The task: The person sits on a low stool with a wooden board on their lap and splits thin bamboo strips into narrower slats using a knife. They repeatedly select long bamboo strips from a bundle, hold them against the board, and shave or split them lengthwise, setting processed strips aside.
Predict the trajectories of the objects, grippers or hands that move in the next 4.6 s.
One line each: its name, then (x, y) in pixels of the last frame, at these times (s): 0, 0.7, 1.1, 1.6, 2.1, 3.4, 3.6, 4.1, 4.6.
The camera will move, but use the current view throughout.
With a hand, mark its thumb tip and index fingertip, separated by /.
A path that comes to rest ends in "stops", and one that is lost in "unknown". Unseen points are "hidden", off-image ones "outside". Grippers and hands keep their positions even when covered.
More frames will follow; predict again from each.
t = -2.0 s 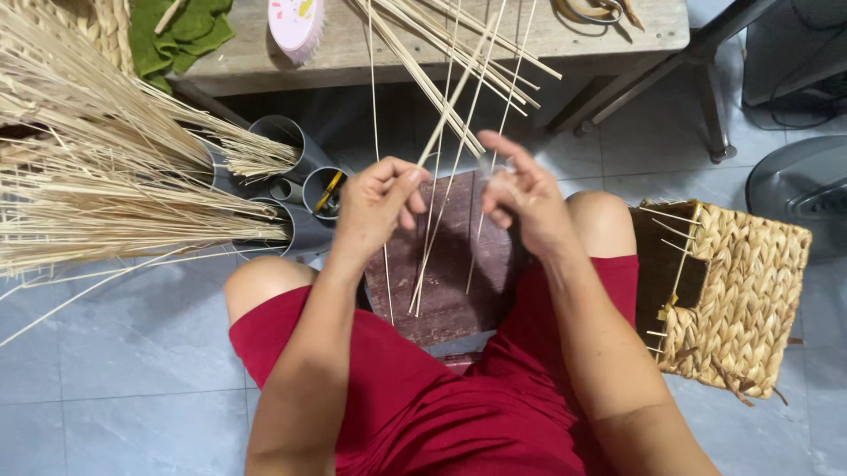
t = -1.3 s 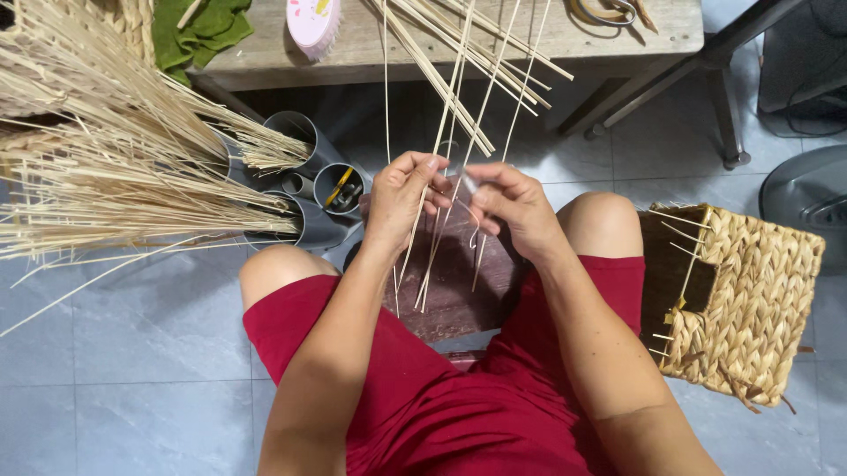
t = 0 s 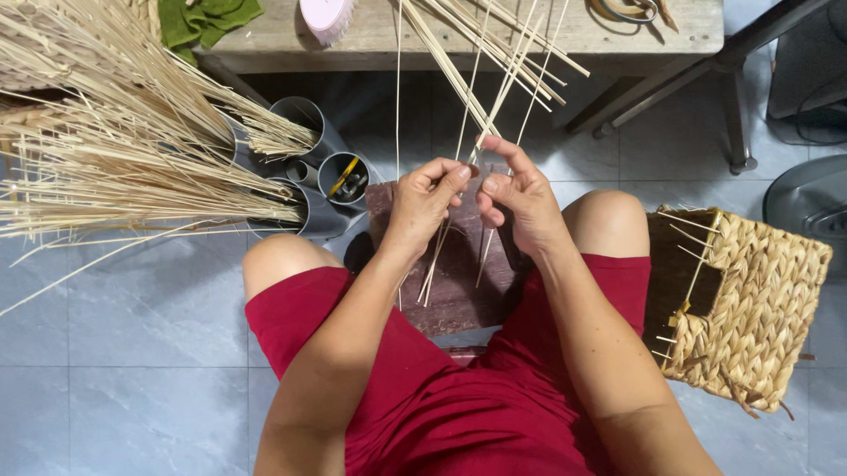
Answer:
black-handled knife: (490, 188) (476, 210) (538, 199) (540, 196) (535, 180) (573, 197) (566, 201) (526, 198) (515, 207)
thin bamboo strip: (484, 135) (452, 147) (363, 127) (272, 139) hidden hidden hidden hidden hidden
left hand: (466, 170)/(473, 174) (446, 154)/(459, 158) (367, 138)/(367, 121) (278, 109)/(282, 110) (291, 99)/(295, 89) (441, 194)/(437, 184) (450, 194)/(448, 189) (457, 198)/(457, 196) (406, 188)/(392, 182)
right hand: (486, 183)/(482, 143) (483, 214)/(468, 197) (537, 173)/(524, 146) (537, 157)/(528, 132) (531, 141)/(523, 117) (582, 156)/(571, 149) (573, 160)/(563, 154) (517, 177)/(506, 172) (499, 182)/(487, 179)

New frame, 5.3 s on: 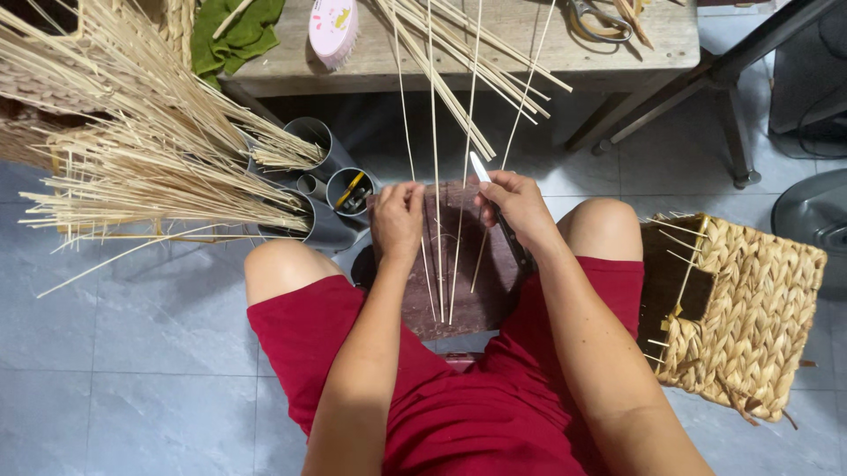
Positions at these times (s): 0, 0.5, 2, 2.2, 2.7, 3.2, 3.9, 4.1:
black-handled knife: (496, 206) (500, 209) (443, 397) (498, 408) (482, 405) outside outside outside
long bamboo strip: (435, 159) (433, 149) outside (254, 469) outside outside outside outside
left hand: (421, 191)/(413, 188) (436, 193)/(434, 186) (397, 439)/(396, 404) (374, 433)/(377, 410) (343, 450)/(347, 434) (352, 461)/(354, 450) (358, 475)/(358, 463) outside/(364, 471)
right hand: (482, 185)/(471, 182) (486, 185)/(474, 182) (434, 414)/(450, 399) (475, 386)/(456, 375) (473, 410)/(461, 364) (448, 464)/(421, 398) outside/(398, 440) outside/(395, 453)

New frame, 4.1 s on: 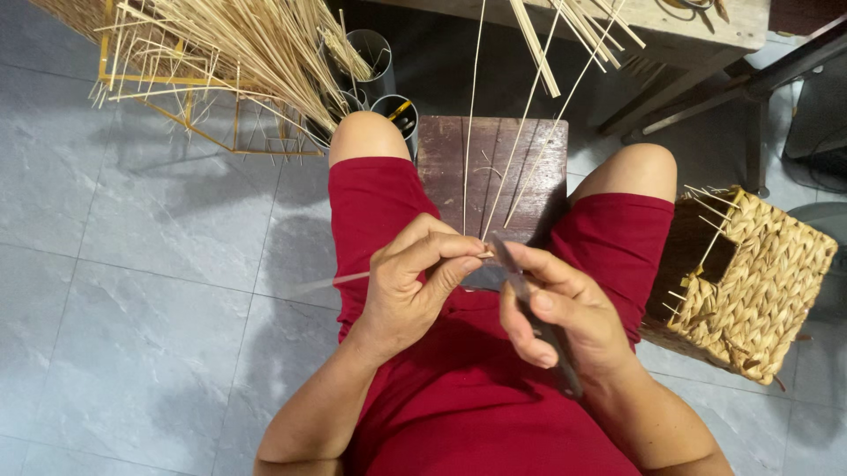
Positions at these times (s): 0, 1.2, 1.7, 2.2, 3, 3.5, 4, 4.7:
black-handled knife: (532, 315) (538, 320) (535, 320) (531, 319) (520, 316) hidden hidden (686, 308)
long bamboo strip: (360, 276) (341, 270) (340, 273) (347, 280) (333, 303) (361, 256) (354, 276) (461, 313)
left hand: (478, 262)/(479, 247) (478, 275)/(484, 261) (481, 272)/(484, 260) (487, 279)/(487, 275) (474, 276)/(472, 274) (481, 447)/(490, 437) (479, 456)/(484, 450) (442, 306)/(434, 294)
right hand: (541, 296)/(500, 247) (548, 300)/(505, 270) (541, 297)/(510, 269) (538, 294)/(515, 275) (525, 291)/(500, 270) (608, 453)/(572, 426) (646, 457)/(616, 438) (724, 304)/(690, 267)

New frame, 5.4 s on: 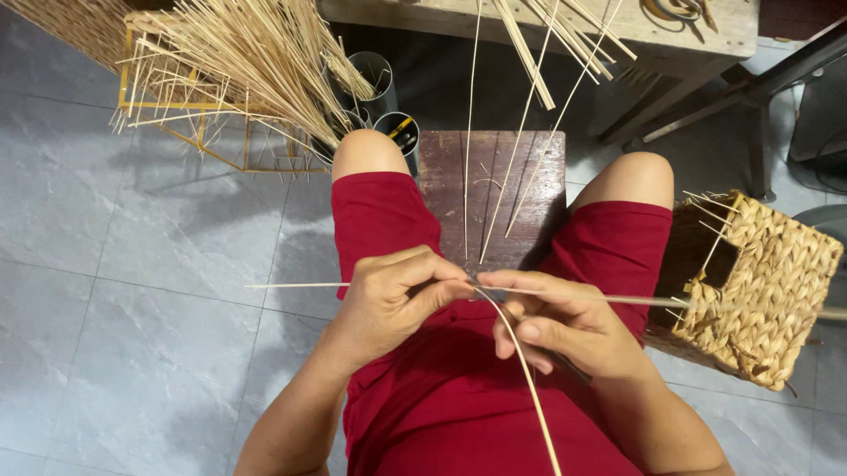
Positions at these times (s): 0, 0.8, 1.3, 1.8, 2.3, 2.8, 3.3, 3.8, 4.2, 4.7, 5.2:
black-handled knife: (529, 331) (572, 277) (533, 284) (555, 265) (558, 269) (553, 245) (576, 234) (549, 238) (560, 233) (535, 244) (543, 234)
long bamboo strip: (479, 288) (515, 234) (546, 231) (574, 206) (546, 194) (583, 178) (603, 156) (660, 166) (669, 159) (697, 175) (620, 143)
split bamboo slat: (535, 397) (526, 381) (544, 375) (547, 370) (552, 363) (559, 362) (556, 359) (557, 357) (549, 360) stops
left hand: (463, 287)/(462, 279) (447, 251)/(445, 249) (469, 246)/(466, 243) (445, 231)/(445, 231) (477, 213)/(474, 217) (455, 209)/(454, 210) (485, 196)/(482, 199) (474, 198)/(481, 195) (484, 196)/(486, 196) (483, 202)/(484, 203) (469, 201)/(476, 203)
right hand: (531, 329)/(497, 275) (582, 259)/(541, 223) (528, 272)/(499, 233) (561, 246)/(530, 219) (548, 239)/(524, 203) (554, 223)/(526, 195) (571, 212)/(546, 180) (545, 217)/(520, 195) (557, 209)/(533, 184) (524, 224)/(506, 197) (538, 212)/(519, 188)

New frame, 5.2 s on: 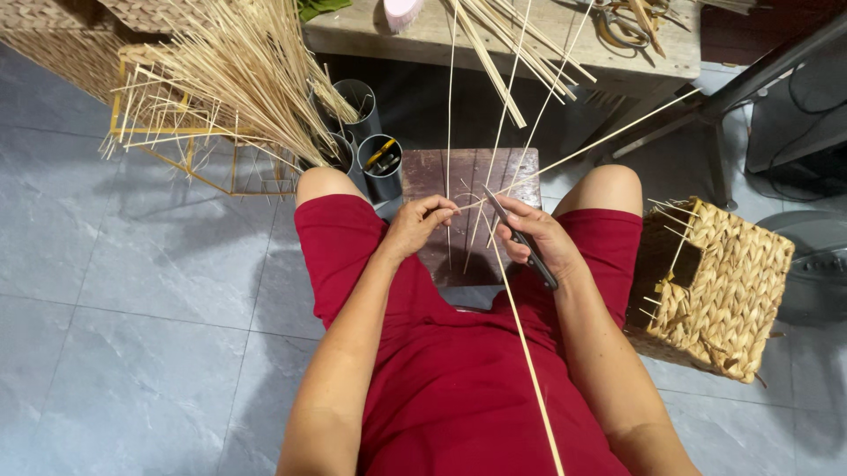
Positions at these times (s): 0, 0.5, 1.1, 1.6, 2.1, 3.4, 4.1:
black-handled knife: (519, 238) (521, 234) (508, 248) (509, 246) (508, 249) (496, 170) (519, 156)
long bamboo strip: (582, 152) (573, 157) (592, 145) (587, 171) (626, 159) (472, 297) (445, 319)
split bamboo slat: (528, 357) (522, 361) (529, 361) (517, 359) (549, 354) (484, 305) (423, 318)
left hand: (449, 211)/(456, 212) (452, 209)/(457, 210) (454, 215)/(458, 217) (455, 214)/(459, 219) (453, 210)/(456, 204) (491, 183)/(488, 186) (466, 197)/(472, 203)
right hand: (513, 217)/(494, 197) (515, 211)/(498, 193) (493, 226)/(477, 207) (497, 224)/(480, 206) (491, 227)/(475, 207) (495, 177)/(493, 137) (517, 163)/(518, 130)

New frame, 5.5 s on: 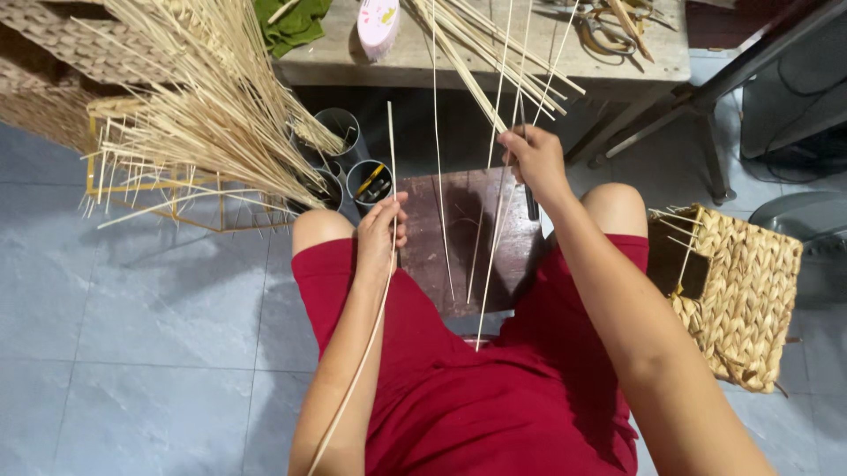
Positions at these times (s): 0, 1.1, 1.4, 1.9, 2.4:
black-handled knife: (528, 172) (534, 195) (561, 191) (495, 288) (524, 304)
long bamboo strip: (381, 311) (492, 203) (506, 177) (351, 259) (307, 371)
split bamboo slat: (506, 178) (457, 161) stops
left hand: (397, 201)/(405, 195) (445, 270)/(459, 267) (432, 269)/(449, 261) (404, 280)/(407, 265) (477, 344)/(479, 317)
right hand: (504, 136)/(500, 142) (513, 169)/(510, 176) (551, 165)/(535, 164) (470, 293)/(465, 286) (497, 315)/(490, 309)

